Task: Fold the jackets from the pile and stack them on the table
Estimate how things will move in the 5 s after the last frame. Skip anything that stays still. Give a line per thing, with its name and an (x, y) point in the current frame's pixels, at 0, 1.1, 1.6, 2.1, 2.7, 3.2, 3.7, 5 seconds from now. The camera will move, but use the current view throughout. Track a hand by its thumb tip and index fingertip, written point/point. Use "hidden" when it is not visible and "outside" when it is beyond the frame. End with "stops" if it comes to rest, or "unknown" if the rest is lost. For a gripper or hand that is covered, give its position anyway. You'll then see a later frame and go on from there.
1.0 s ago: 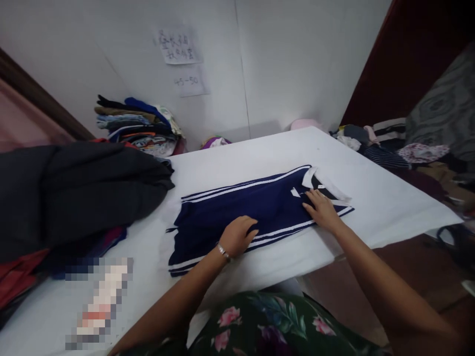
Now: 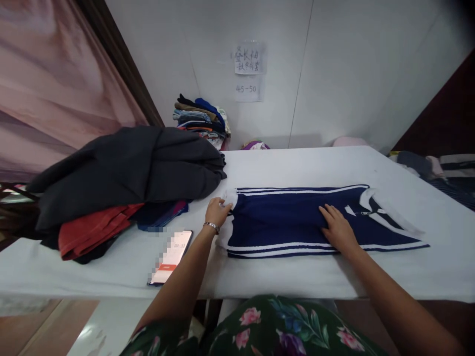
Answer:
left hand: (230, 204)/(226, 202) (222, 209)/(219, 209) (227, 222)/(222, 223) (237, 235)/(228, 231) (232, 227)/(223, 220) (225, 226)/(224, 225) (224, 220)/(227, 217) (247, 194)/(247, 193)
right hand: (325, 224)/(318, 207) (330, 224)/(317, 206) (347, 233)/(346, 220) (349, 219)/(350, 212) (350, 211)/(347, 207) (350, 210)/(350, 212) (307, 220)/(302, 211) (318, 192)/(315, 189)

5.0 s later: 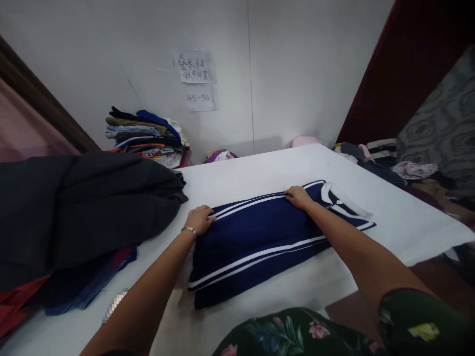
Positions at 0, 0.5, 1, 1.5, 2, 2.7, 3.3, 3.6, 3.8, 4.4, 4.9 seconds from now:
navy jacket with white stripes and collar: (271, 235) (266, 234) (262, 236) (263, 236) (265, 236) (264, 234) (267, 236) (268, 232) (270, 229) (274, 236) (285, 230)
left hand: (215, 217)/(215, 214) (214, 216)/(214, 216) (215, 214)/(212, 220) (215, 211)/(209, 221) (215, 212)/(209, 215) (224, 221)/(222, 208) (221, 274)/(224, 256) (224, 284)/(225, 269) (220, 277)/(221, 269) (204, 282)/(206, 270) (187, 273)/(176, 267)
right hand: (286, 197)/(284, 194) (286, 197)/(284, 196) (286, 198)/(284, 196) (306, 186)/(311, 189) (310, 185)/(314, 180) (308, 193)/(310, 186) (352, 220)/(344, 215) (358, 230)/(348, 221) (359, 225)/(347, 219) (347, 232)/(335, 216) (269, 257)/(262, 241)

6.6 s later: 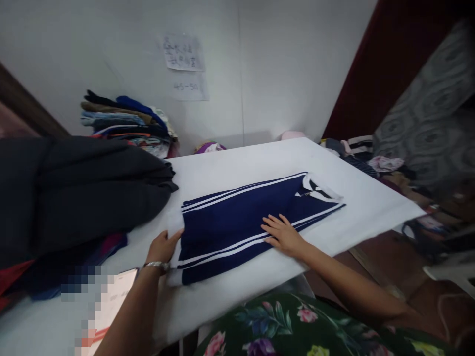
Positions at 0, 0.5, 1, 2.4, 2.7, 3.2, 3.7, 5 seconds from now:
navy jacket with white stripes and collar: (256, 220) (246, 221) (250, 217) (250, 217) (252, 217) (251, 217) (254, 216) (261, 218)
right hand: (266, 240)/(260, 228) (341, 207)/(337, 202) (340, 205)/(337, 202) (322, 196)/(321, 199) (340, 202)/(335, 201) (332, 208)/(327, 207) (332, 211)/(327, 211) (255, 212)/(252, 200)

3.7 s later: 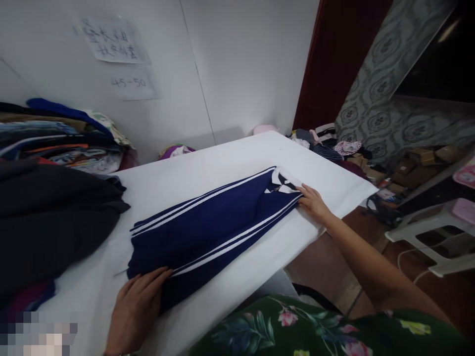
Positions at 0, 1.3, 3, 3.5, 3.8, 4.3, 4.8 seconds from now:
navy jacket with white stripes and collar: (221, 225) (229, 226) (223, 235) (223, 234) (226, 232) (229, 228) (227, 226)
left hand: (158, 285)/(171, 272) (148, 246)/(148, 239) (154, 224)/(152, 220) (145, 225)/(136, 234) (134, 232)/(124, 241) (142, 241)/(137, 237) (118, 284)/(106, 282)
right hand: (301, 204)/(297, 205) (223, 221)/(219, 207) (226, 197)/(225, 194) (227, 192)/(228, 190) (228, 192)/(227, 190) (217, 211)/(215, 203) (233, 252)/(223, 249)

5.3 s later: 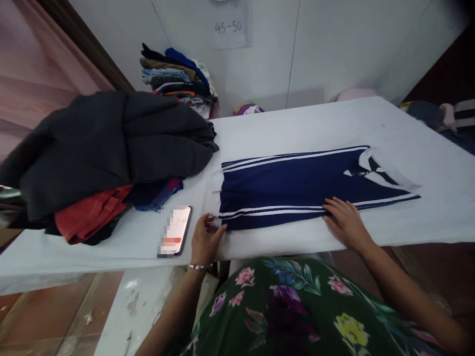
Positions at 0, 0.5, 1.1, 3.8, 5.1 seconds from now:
navy jacket with white stripes and collar: (298, 187) (299, 186) (303, 188) (284, 183) (342, 181)
left hand: (224, 225)/(209, 214) (212, 221)/(210, 212) (228, 221)/(235, 213) (221, 176)/(218, 176) (315, 172)/(314, 152)
right hand: (325, 217)/(320, 207) (329, 213)/(320, 210) (302, 223)/(292, 211) (251, 193)/(253, 177) unknown

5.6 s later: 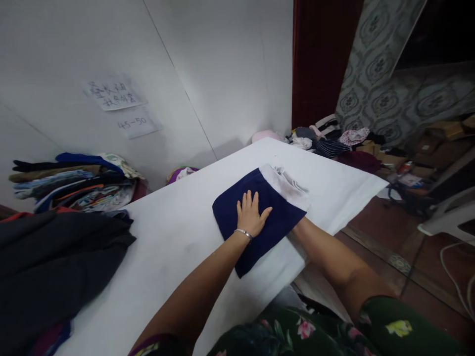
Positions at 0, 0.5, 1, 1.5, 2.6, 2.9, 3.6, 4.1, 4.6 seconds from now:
navy jacket with white stripes and collar: (258, 213) (259, 211) (259, 212) (265, 213) (228, 241) (225, 241) (230, 237) (220, 245) (222, 242)
left hand: (270, 208)/(257, 193) (278, 203)/(265, 193) (264, 196)/(261, 191) (246, 199)/(239, 196) (188, 249)/(181, 245) (197, 225)/(188, 219) (195, 227)/(192, 222) (188, 308)/(191, 280) (183, 311)/(190, 278)

